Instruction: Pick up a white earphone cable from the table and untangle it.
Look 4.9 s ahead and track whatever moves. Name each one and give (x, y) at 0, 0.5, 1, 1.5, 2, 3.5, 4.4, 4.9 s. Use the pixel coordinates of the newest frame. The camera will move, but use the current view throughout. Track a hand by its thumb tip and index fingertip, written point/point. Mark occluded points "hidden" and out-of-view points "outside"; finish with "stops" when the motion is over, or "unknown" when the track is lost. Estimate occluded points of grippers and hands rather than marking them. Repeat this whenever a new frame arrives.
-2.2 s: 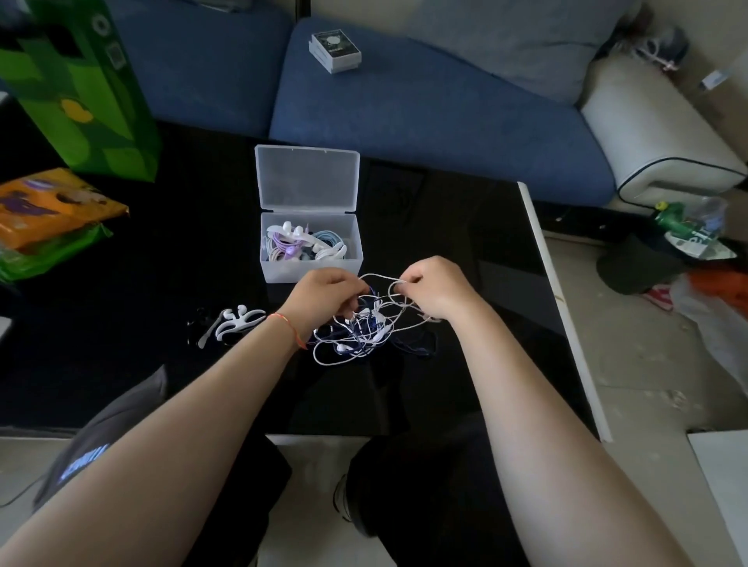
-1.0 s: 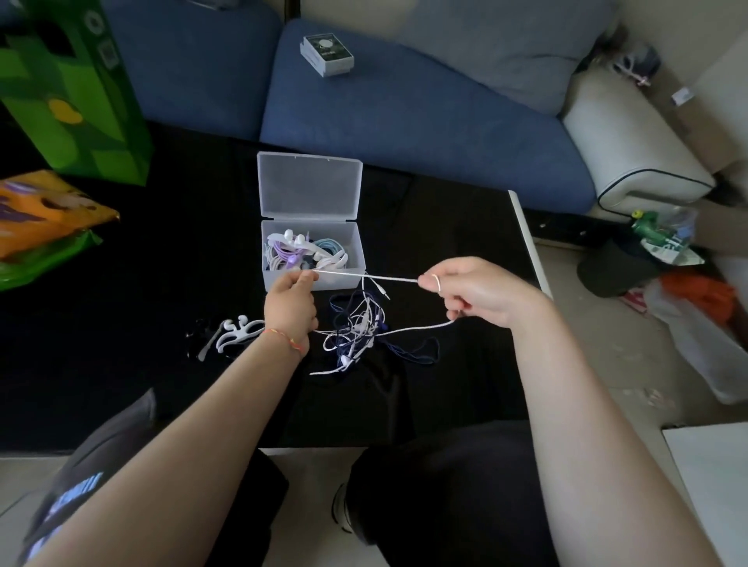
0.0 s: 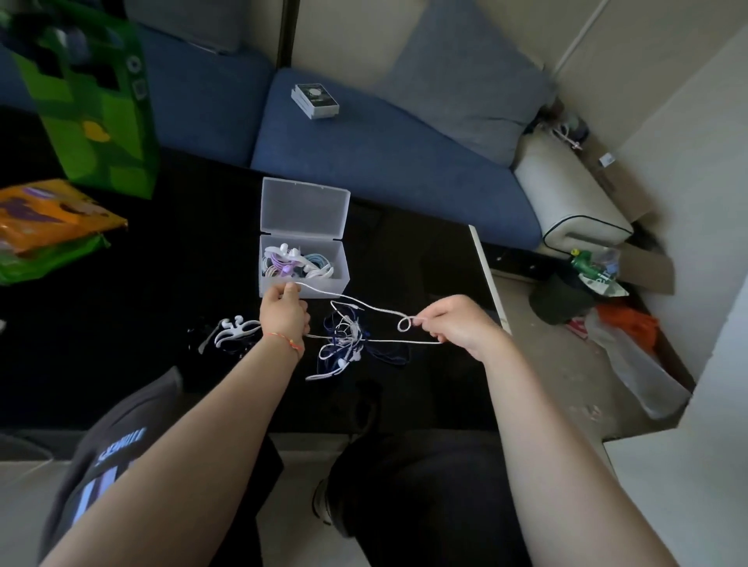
left hand: (290, 288)/(299, 288) (340, 308)/(342, 310) (353, 311)/(350, 303) (352, 322)/(358, 317) (347, 292)/(342, 290) (355, 293)/(353, 283) (348, 293)/(354, 293) (349, 307)/(350, 291)
right hand: (426, 324)/(410, 323) (416, 286)/(410, 290) (357, 309)/(339, 290) (373, 268)/(370, 273) (381, 300)/(369, 291) (362, 312)/(361, 308) (364, 302)/(361, 303) (357, 310)/(361, 298)

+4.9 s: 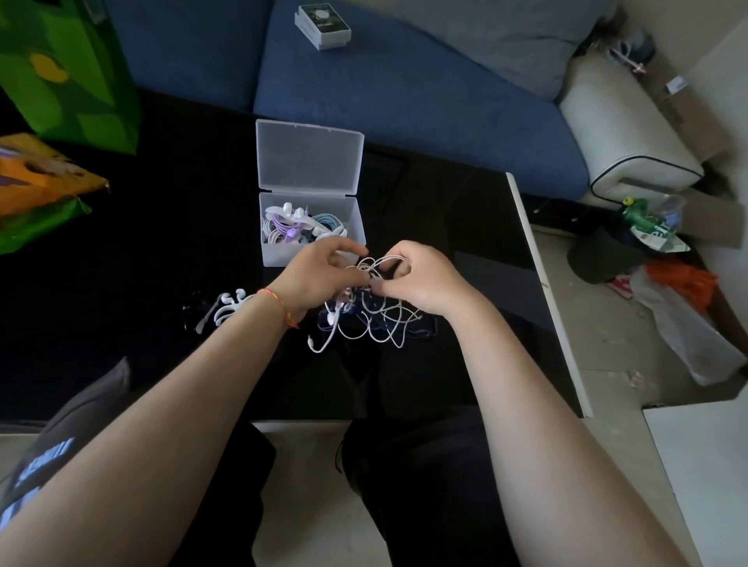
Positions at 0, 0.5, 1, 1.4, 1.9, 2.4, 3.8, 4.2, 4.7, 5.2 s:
left hand: (365, 279)/(367, 260) (367, 266)/(368, 273) (356, 262)/(363, 239) (346, 260)/(353, 253) (357, 271)/(375, 273) (371, 276)/(368, 275) (353, 249)/(354, 258) (370, 270)/(380, 260) (372, 268)/(371, 262) (364, 252)/(374, 264)
right hand: (376, 284)/(379, 269) (384, 266)/(386, 276) (395, 263)/(383, 249) (388, 269)/(392, 278) (388, 264)/(392, 282) (389, 255)/(384, 261) (386, 266)/(385, 276) (381, 264)/(378, 274) (381, 266)/(385, 267) (389, 257)/(388, 259)

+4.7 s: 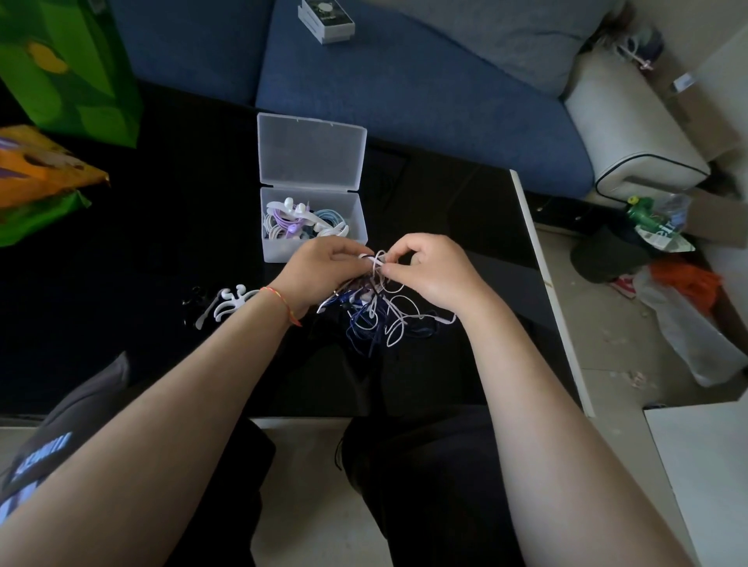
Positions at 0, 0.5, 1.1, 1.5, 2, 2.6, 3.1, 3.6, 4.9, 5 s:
tangled white and dark blue earphones: (374, 302) (372, 300) (369, 310) (367, 303) (369, 309) (371, 310) (380, 296) (359, 311) (369, 307) (372, 308)
left hand: (373, 265)/(373, 259) (366, 248)/(376, 260) (366, 272)/(371, 262) (368, 257)/(371, 262) (380, 272)/(382, 273) (378, 285)/(392, 260) (363, 270)/(376, 231) (373, 271)/(350, 284) (339, 271)/(326, 253) (359, 264)/(363, 247)
right hand: (383, 263)/(387, 264) (391, 254)/(390, 256) (387, 266)/(381, 266) (400, 263)/(393, 265) (393, 261)/(383, 263) (383, 255)/(378, 259) (393, 256)/(386, 265) (440, 248)/(433, 240) (410, 260)/(412, 274) (405, 262)/(395, 273)

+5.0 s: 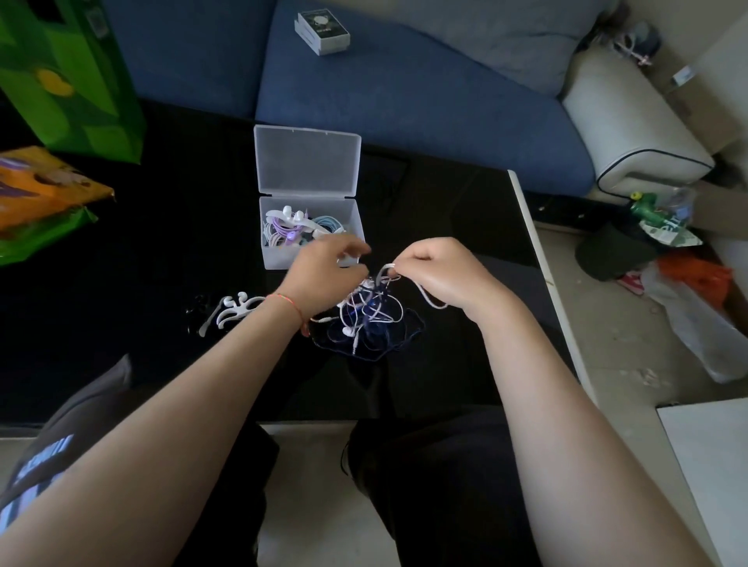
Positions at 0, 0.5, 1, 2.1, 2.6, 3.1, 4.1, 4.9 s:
tangled white and dark blue earphones: (369, 310) (374, 313) (383, 320) (367, 319) (360, 329) (372, 317) (362, 306) (367, 311)
left hand: (355, 268)/(359, 251) (361, 298)/(367, 299) (385, 301)/(382, 291) (356, 291)/(354, 301) (377, 296)/(371, 299) (374, 300)/(376, 266) (335, 261)/(334, 277) (356, 275)/(362, 263)
right hand: (399, 264)/(390, 275) (457, 216)/(446, 237) (405, 253)/(370, 252) (465, 270)/(502, 255) (380, 285)/(375, 287) (400, 267)/(396, 272) (407, 301)/(407, 298) (383, 297)/(384, 293)

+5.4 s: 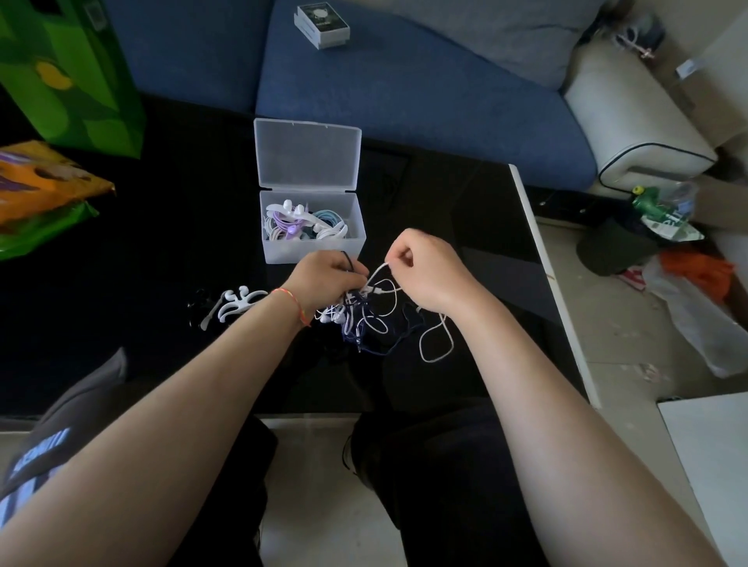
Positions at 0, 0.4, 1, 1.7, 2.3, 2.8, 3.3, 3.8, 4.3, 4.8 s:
tangled white and dark blue earphones: (367, 310) (367, 310) (372, 306) (374, 305) (378, 299) (377, 299) (381, 304) (376, 302) stops
left hand: (361, 282)/(365, 276) (345, 274)/(351, 269) (365, 267)/(368, 259) (373, 280)/(375, 252) (370, 260)/(380, 257) (367, 264)/(377, 258) (377, 263)/(386, 268) (363, 265)/(377, 261) (379, 260)/(385, 268) (363, 257)/(369, 260)
right hand: (396, 255)/(390, 258) (496, 234)/(494, 226) (385, 284)/(381, 271) (397, 258)/(387, 266) (393, 260)/(391, 266) (391, 261)/(389, 262) (390, 262)/(393, 256) (401, 275)/(395, 269) (393, 263)/(388, 260) (394, 261)/(388, 261)

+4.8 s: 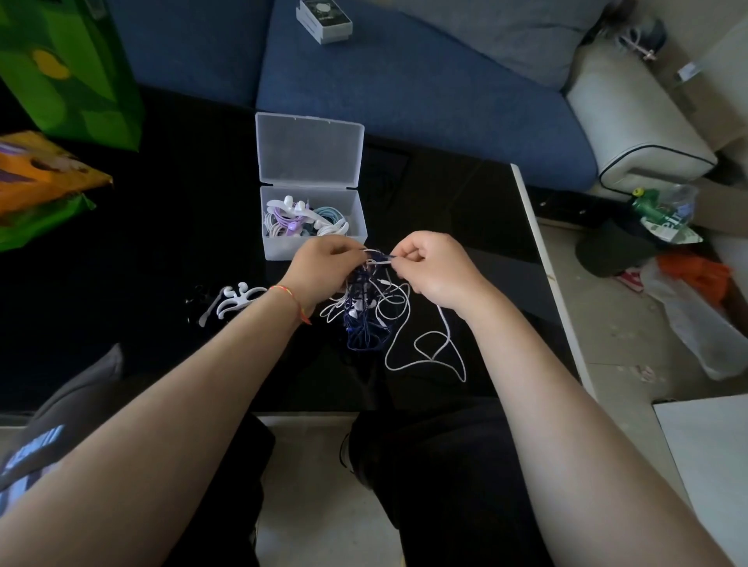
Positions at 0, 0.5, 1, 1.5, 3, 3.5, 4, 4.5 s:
tangled white and dark blue earphones: (373, 303) (369, 301) (362, 296) (372, 293) (364, 285) (369, 307) (369, 307) (362, 305)
left hand: (365, 255)/(371, 258) (350, 258)/(355, 258) (337, 249)/(339, 262) (365, 246)/(353, 251) (343, 240)/(354, 213) (353, 265)/(369, 251) (365, 288)/(368, 272) (359, 293)/(358, 260)
right hand: (396, 259)/(390, 259) (410, 251)/(397, 234) (406, 263)/(409, 272) (392, 260)/(393, 270) (386, 271)/(377, 278) (389, 269)/(384, 286) (401, 242)/(391, 249) (395, 271)/(393, 286)

